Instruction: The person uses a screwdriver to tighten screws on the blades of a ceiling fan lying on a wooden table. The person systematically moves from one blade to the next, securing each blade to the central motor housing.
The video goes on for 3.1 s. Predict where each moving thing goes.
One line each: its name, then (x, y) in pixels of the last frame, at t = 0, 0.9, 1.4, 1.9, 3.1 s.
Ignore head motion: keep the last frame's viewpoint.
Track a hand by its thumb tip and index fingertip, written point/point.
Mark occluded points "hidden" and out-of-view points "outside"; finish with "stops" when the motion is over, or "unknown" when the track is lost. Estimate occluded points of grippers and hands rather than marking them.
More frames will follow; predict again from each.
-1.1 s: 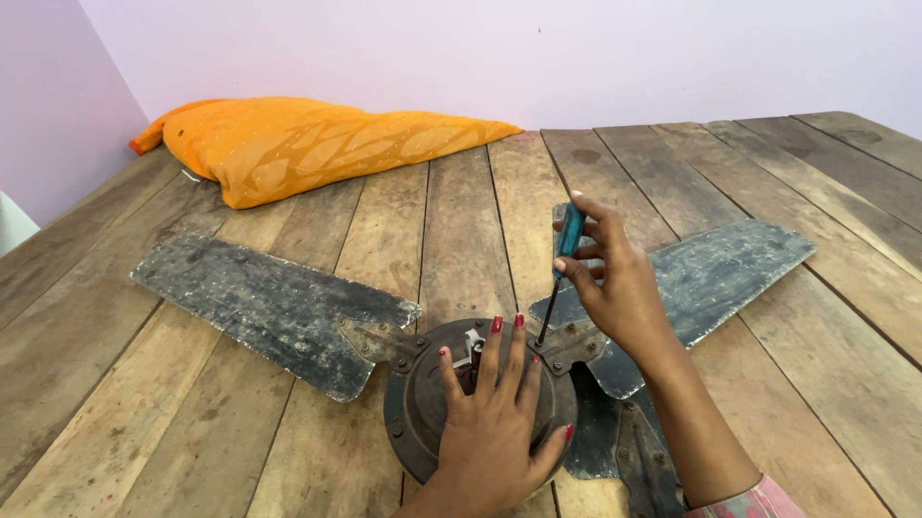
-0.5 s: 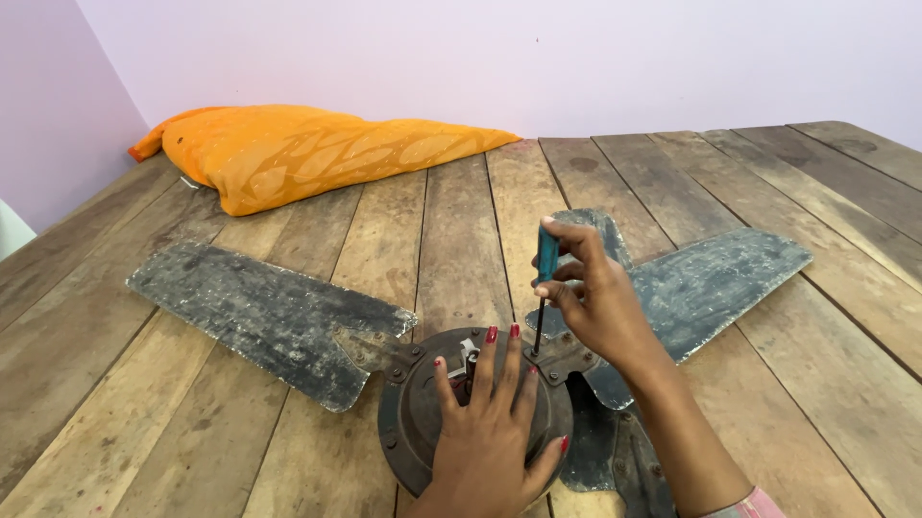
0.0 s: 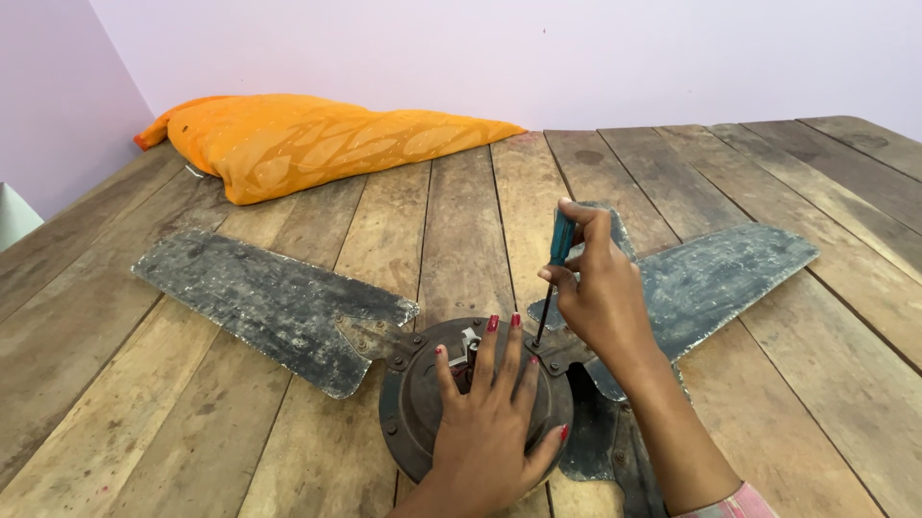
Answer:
right hand: (545, 265)/(571, 209) (530, 266)/(563, 200) (515, 268)/(567, 205) (550, 265)/(555, 207) (547, 261)/(556, 200)

